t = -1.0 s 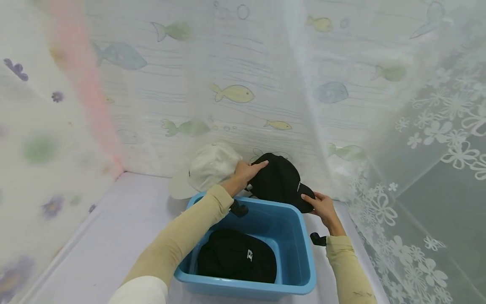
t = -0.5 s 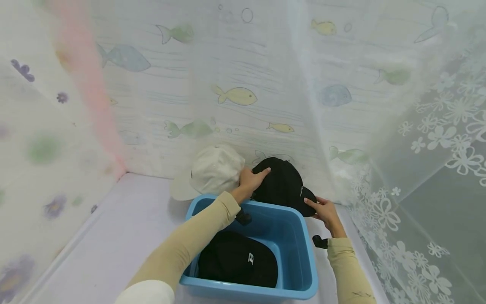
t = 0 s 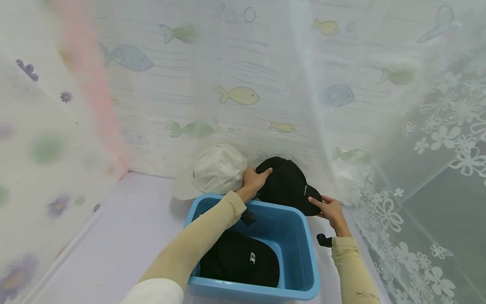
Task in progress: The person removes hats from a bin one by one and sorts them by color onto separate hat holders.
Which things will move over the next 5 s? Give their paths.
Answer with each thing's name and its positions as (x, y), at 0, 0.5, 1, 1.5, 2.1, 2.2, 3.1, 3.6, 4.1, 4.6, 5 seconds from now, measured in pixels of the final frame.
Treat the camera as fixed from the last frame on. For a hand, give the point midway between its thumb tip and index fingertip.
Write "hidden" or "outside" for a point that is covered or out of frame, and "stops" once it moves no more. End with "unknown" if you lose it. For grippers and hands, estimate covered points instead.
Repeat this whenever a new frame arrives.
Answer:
left hand: (262, 170) (256, 169) (269, 164) (240, 182) (207, 226) (204, 229) (199, 236) stops
right hand: (312, 197) (309, 199) (317, 196) (309, 196) (270, 230) (263, 234) (227, 237) (220, 245) (217, 256) (222, 254) (225, 251)

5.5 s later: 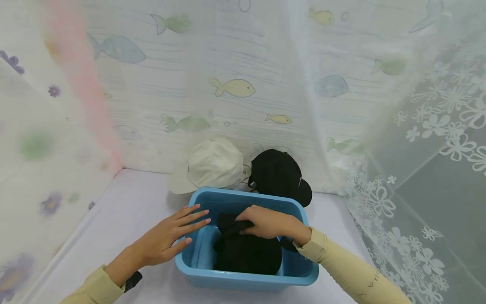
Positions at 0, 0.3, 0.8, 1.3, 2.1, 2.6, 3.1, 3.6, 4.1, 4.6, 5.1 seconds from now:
black baseball cap: (246, 247) (253, 239) (278, 184) (283, 158) (279, 168) stops
left hand: (199, 230) (199, 229) (199, 229) (199, 229) (199, 229) (198, 229) (197, 228) (200, 219) (243, 165) (253, 153) (255, 153)
right hand: (235, 233) (246, 222) (286, 169) (290, 142) (279, 154) (278, 157) (281, 155) (290, 147) (303, 163) (310, 178) (307, 189)

